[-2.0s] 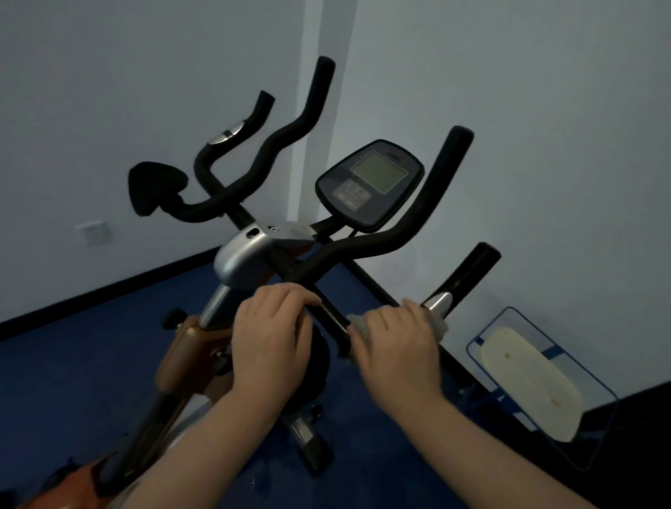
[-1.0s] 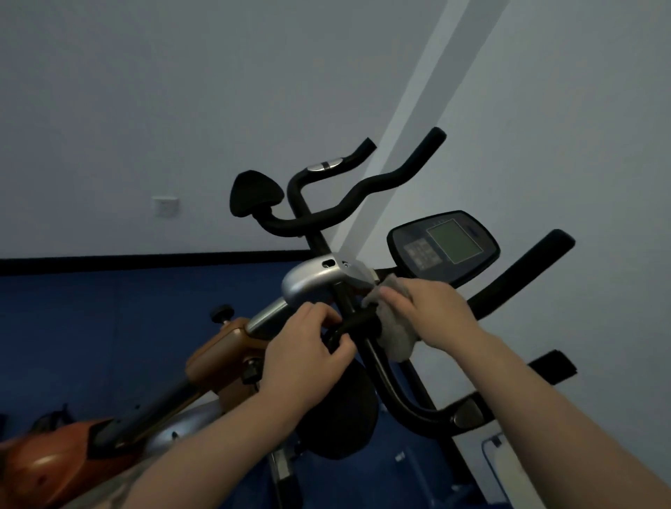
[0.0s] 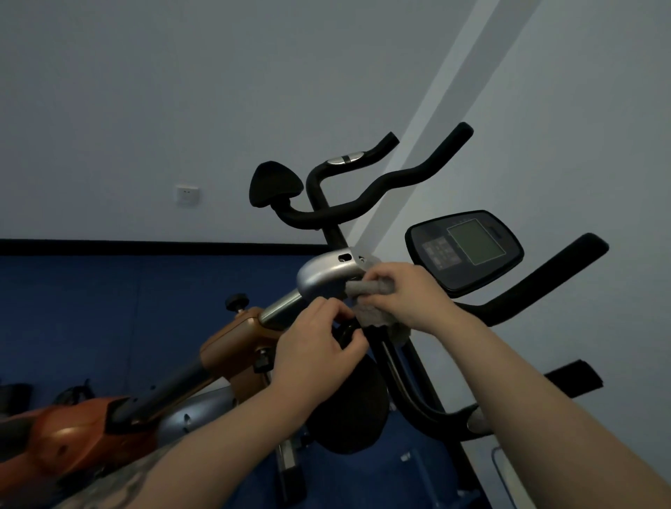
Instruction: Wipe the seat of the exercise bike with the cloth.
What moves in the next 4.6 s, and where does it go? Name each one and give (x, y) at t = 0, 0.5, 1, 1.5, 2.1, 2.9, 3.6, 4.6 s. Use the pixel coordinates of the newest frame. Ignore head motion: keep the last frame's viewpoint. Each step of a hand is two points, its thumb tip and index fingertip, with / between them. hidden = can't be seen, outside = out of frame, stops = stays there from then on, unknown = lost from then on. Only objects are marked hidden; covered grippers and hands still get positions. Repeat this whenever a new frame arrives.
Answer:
gray cloth: (373, 306) (359, 287) (358, 306) (335, 324) (343, 316) (354, 323) (347, 319) (394, 289)
left hand: (362, 331)/(355, 319) (361, 329)/(353, 321) (375, 369)/(342, 329) (372, 368)/(341, 334) (370, 372)/(342, 339) (368, 371)/(340, 338) (368, 371)/(339, 339) (357, 342)/(354, 329)
right hand: (356, 296)/(362, 290) (344, 279)/(351, 271) (353, 318)/(344, 303) (330, 313)/(328, 305) (320, 303)/(335, 305) (333, 302)/(344, 303) (320, 313)/(334, 314) (378, 281)/(391, 279)

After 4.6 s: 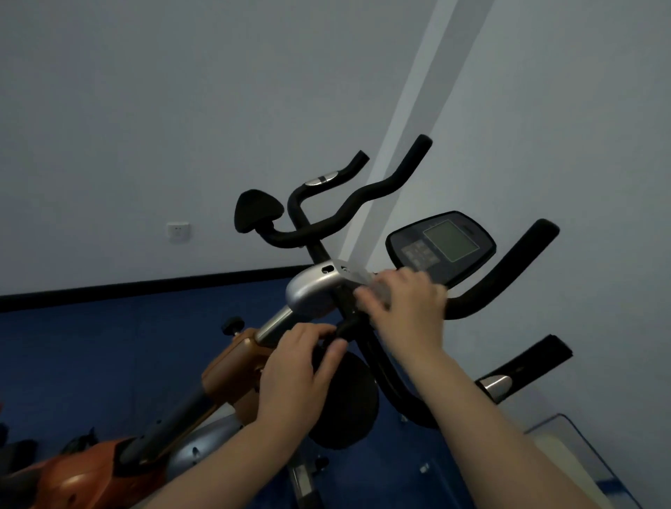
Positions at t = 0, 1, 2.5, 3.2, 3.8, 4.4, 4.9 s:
gray cloth: (377, 292) (390, 305) (371, 292) (358, 303) (349, 308) (392, 292) (427, 310)
left hand: (345, 343)/(342, 331) (347, 300)/(364, 300) (341, 290)/(354, 300) (349, 322)/(343, 322) (354, 331)/(335, 335) (351, 331)/(344, 327) (369, 304)/(376, 301)
right hand: (361, 285)/(374, 283) (397, 261)/(404, 260) (356, 312)/(361, 306) (346, 304)/(338, 299) (339, 312)/(333, 312) (378, 289)/(377, 282) (430, 295)/(429, 276)

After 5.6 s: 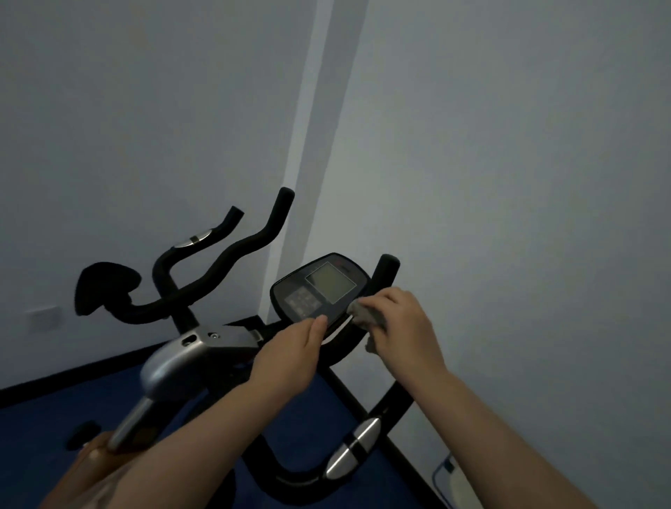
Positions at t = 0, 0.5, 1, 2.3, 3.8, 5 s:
gray cloth: (366, 317) (372, 321) (390, 272) (331, 351) (357, 362) (381, 273)
left hand: (317, 322)/(323, 336) (314, 337)/(311, 341) (305, 357)/(306, 360) (289, 382)/(285, 373) (305, 309)/(317, 317) (313, 330)/(309, 340)
right hand: (372, 324)/(358, 301) (381, 319)/(360, 305) (398, 274)/(383, 255) (331, 345)/(323, 333) (366, 331)/(346, 318) (367, 255)/(366, 248)

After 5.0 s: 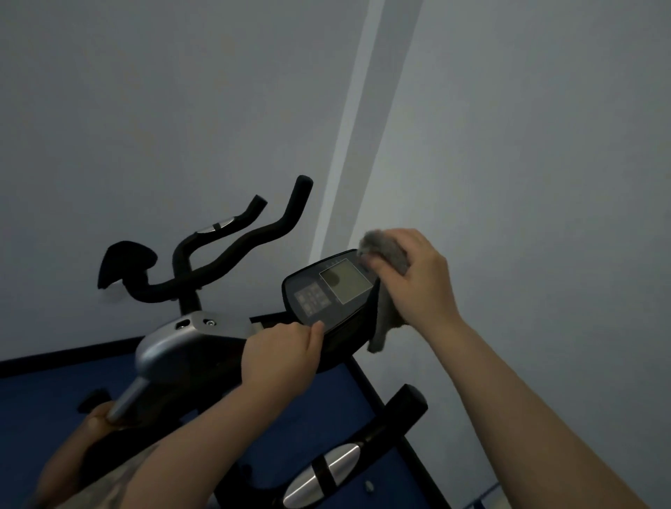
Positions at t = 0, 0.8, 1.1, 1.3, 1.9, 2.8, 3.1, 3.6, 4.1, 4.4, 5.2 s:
gray cloth: (383, 275) (393, 280) (383, 339) (398, 303) (351, 295) (326, 320) (353, 284) (355, 344) (353, 346) (371, 322) (368, 357)
left hand: (308, 331)/(304, 342) (311, 329)/(298, 353) (306, 344)/(303, 357) (308, 337)/(303, 356) (307, 340)/(306, 344) (261, 351)/(269, 352) (261, 351)/(269, 353) (258, 354)/(265, 354) (257, 358)/(268, 352) (257, 356)/(268, 350) (257, 355)/(264, 355)
right hand: (367, 252)/(367, 244) (411, 243)/(394, 240) (401, 293)/(389, 295) (420, 265)/(400, 261) (343, 300)/(339, 295) (345, 322)/(338, 310) (379, 288)/(367, 281) (351, 290)/(347, 304) (327, 316)/(348, 313) (364, 278)/(360, 265) (335, 295)/(355, 302)

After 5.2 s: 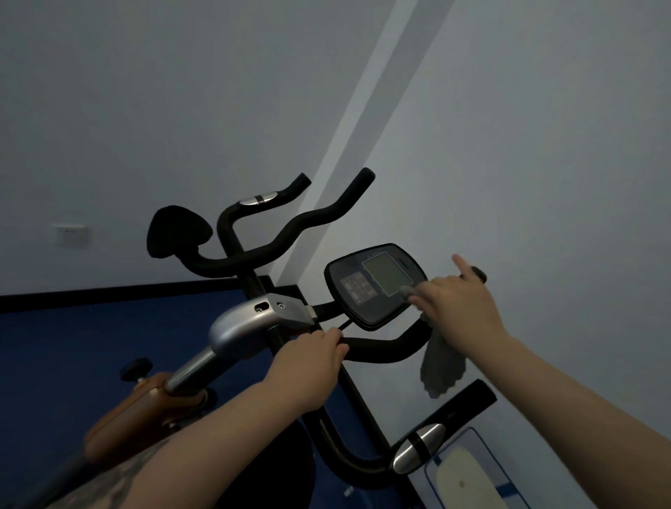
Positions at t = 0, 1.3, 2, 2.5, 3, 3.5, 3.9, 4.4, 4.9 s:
gray cloth: (440, 352) (324, 349) (333, 455) outside outside outside hidden hidden hidden
left hand: (344, 342)/(341, 340) (290, 376)/(307, 352) (249, 383)/(267, 380) outside outside outside outside unknown
right hand: (412, 294)/(426, 302) (319, 335)/(311, 328) (346, 420)/(324, 426) outside outside outside unknown

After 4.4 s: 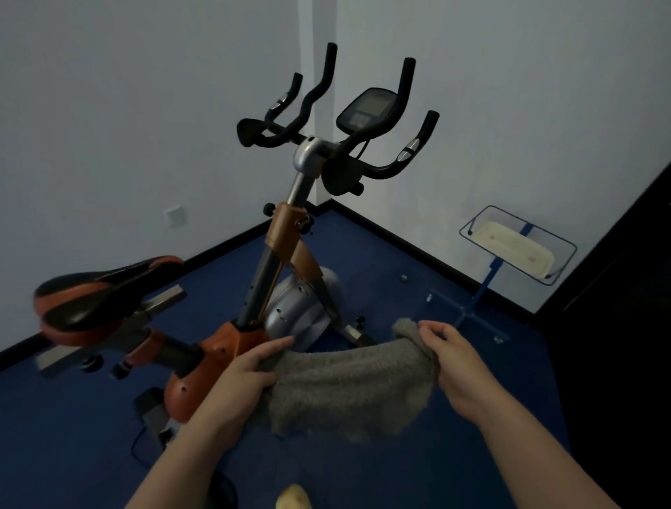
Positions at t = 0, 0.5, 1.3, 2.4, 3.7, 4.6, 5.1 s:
gray cloth: (351, 386) (279, 441) outside (136, 478) outside (63, 292) (54, 312)
left hand: (280, 377)/(299, 341) (183, 433)/(191, 400) outside (29, 435)/(60, 444) outside (28, 327)/(28, 317) (29, 317)/(26, 297)
right hand: (412, 328)/(411, 321) (380, 370)/(374, 355) (146, 481)/(123, 426) (242, 425)/(252, 397) outside/(7, 463) (57, 298)/(56, 284) (22, 321)/(42, 312)

